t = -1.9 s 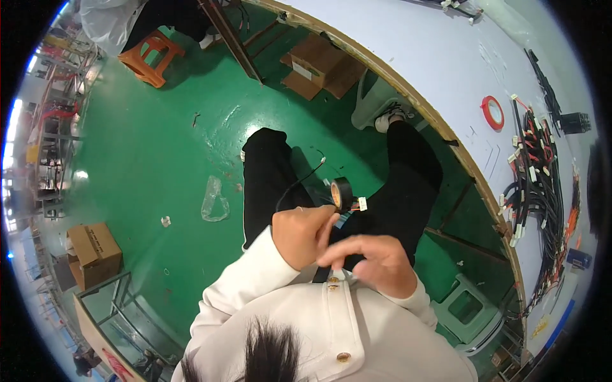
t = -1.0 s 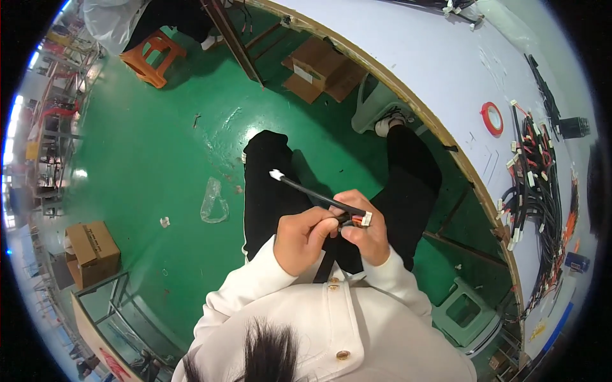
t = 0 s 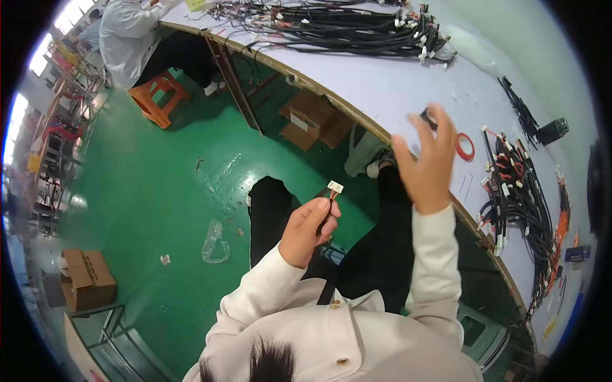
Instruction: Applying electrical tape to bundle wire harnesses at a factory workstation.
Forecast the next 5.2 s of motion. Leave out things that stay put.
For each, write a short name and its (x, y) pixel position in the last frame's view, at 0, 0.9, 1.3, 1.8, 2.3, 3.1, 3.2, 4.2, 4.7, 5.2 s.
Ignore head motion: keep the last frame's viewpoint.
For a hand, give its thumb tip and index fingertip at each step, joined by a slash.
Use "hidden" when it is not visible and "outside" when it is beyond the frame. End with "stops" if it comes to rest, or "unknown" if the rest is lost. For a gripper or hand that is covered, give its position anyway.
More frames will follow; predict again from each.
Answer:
red electrical tape roll: (465, 147) (465, 147) (465, 147) (465, 147) (465, 147) (465, 147) (465, 147) (465, 147) (462, 145) (353, 215)
black wire harness with white connectors: (327, 204) (369, 216) (348, 204) (344, 196) (356, 210) (359, 222) (358, 223) (355, 209) (349, 202) (365, 226)
left hand: (325, 201)/(339, 214) (370, 226)/(375, 223) (352, 219)/(363, 207) (344, 206)/(352, 212) (311, 204)/(311, 197) (350, 232)/(358, 227) (350, 231)/(359, 225) (341, 219)/(348, 205) (345, 212)/(345, 196) (354, 238)/(342, 200)
right hand: (402, 140)/(412, 129) (378, 207)/(369, 210) (366, 192)/(358, 199) (361, 201)/(346, 195) (370, 197)/(362, 198) (380, 206)/(373, 193) (379, 208)/(372, 195) (392, 198)/(391, 183) (461, 152)/(461, 133) (359, 236)/(358, 203)

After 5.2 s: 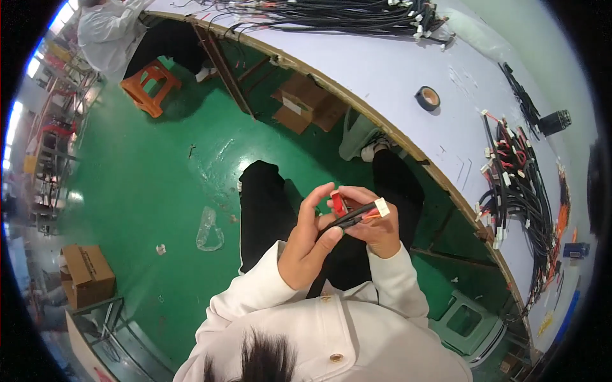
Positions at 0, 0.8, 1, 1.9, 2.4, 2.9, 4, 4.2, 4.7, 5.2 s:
red electrical tape roll: (339, 203) (340, 208) (342, 216) (341, 216) (338, 195) (321, 190) (336, 208) (332, 203) (336, 196) (384, 177)
black wire harness with white connectors: (352, 216) (347, 223) (345, 221) (319, 212) (325, 224) (328, 225) (326, 214) (327, 208) (324, 198) (326, 201)
left hand: (340, 230)/(328, 188) (334, 236)/(333, 214) (331, 235)/(333, 215) (315, 222)/(311, 203) (319, 231)/(319, 224) (309, 240)/(316, 233) (326, 225)/(323, 205) (316, 218)/(310, 198) (310, 212)/(306, 193) (311, 204)/(307, 188)
right hand: (346, 226)/(345, 190) (347, 242)/(342, 200) (347, 243)/(342, 200) (338, 249)/(352, 206) (334, 227)/(341, 206) (325, 219)/(330, 201) (337, 191)/(335, 183) (346, 205)/(323, 174) (329, 202)/(320, 186) (323, 207)/(323, 208)

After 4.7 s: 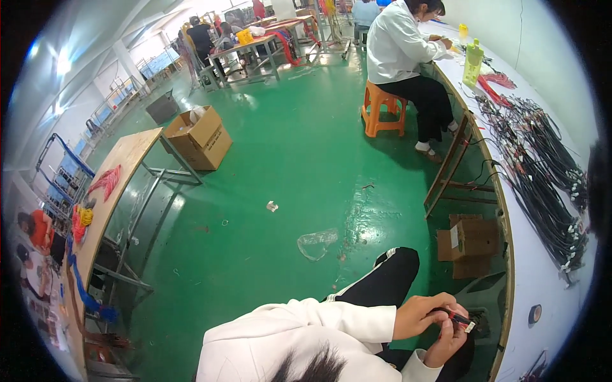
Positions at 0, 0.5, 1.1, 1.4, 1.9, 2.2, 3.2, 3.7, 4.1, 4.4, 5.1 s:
red electrical tape roll: (453, 322) (482, 337) (510, 350) (522, 355) stops
black wire harness with white connectors: (453, 316) (448, 319) (444, 298) (446, 286) (455, 294) (469, 306) (452, 338) (452, 339) (452, 342) (454, 347) (464, 377)
white zip tie: hidden hidden hidden hidden hidden hidden (435, 360) (448, 345) (443, 346) (445, 349) hidden
left hand: (444, 316)/(454, 305) (440, 313)/(450, 303) (445, 296)/(447, 295) (444, 289)/(449, 287) (448, 290)/(455, 295) (462, 306)/(473, 302) (444, 335)/(450, 334) (442, 338)/(450, 334) (443, 340)/(452, 336) (444, 345)/(454, 341) (455, 365)/(459, 366)
right hand: (450, 321)/(454, 308) (444, 320)/(439, 321) (522, 354)/(525, 354) (542, 334)/(550, 329) (557, 316)/(557, 319) unknown

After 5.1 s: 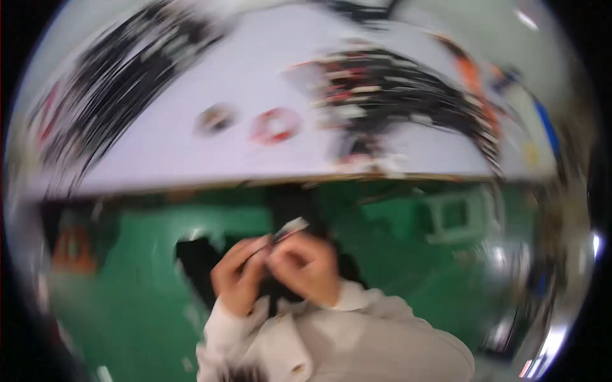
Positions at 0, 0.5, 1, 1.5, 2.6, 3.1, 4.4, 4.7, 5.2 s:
black wire harness with white connectors: (277, 236) (323, 228) (315, 250) (307, 273) (291, 284) (281, 269) (141, 305) (198, 353) (236, 283)
white zip tie: hidden hidden hidden (302, 270) (287, 281) hidden hidden hidden hidden
left hand: (259, 255)/(263, 242) (303, 233)/(305, 226) (303, 270)/(306, 264) (293, 275)/(296, 267) (289, 294)/(284, 277) (281, 273)/(280, 267) (107, 304)/(99, 287) (164, 344)/(156, 342) (229, 287)/(243, 285)
right hand: (271, 259)/(276, 260) (324, 240)/(323, 242) (306, 252)/(307, 252) (304, 257)/(298, 250) (289, 262)/(290, 261) (280, 250)/(284, 250) (220, 304)/(207, 299) (244, 302)/(241, 299) (243, 270)/(239, 263)

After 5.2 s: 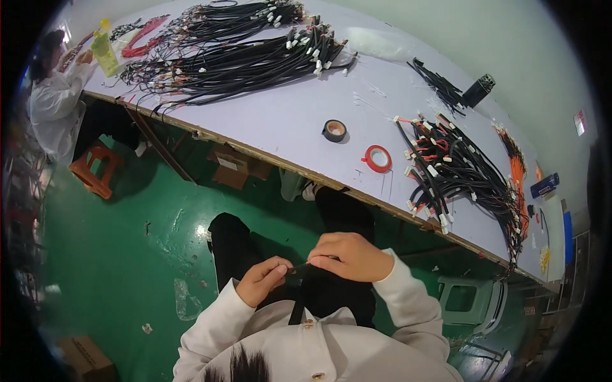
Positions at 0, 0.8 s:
black wire harness with white connectors: (297, 266) (290, 246)
left hand: (286, 268)/(295, 273) (278, 255)/(279, 233)
right hand: (318, 256)/(316, 249) (308, 263)/(302, 263)

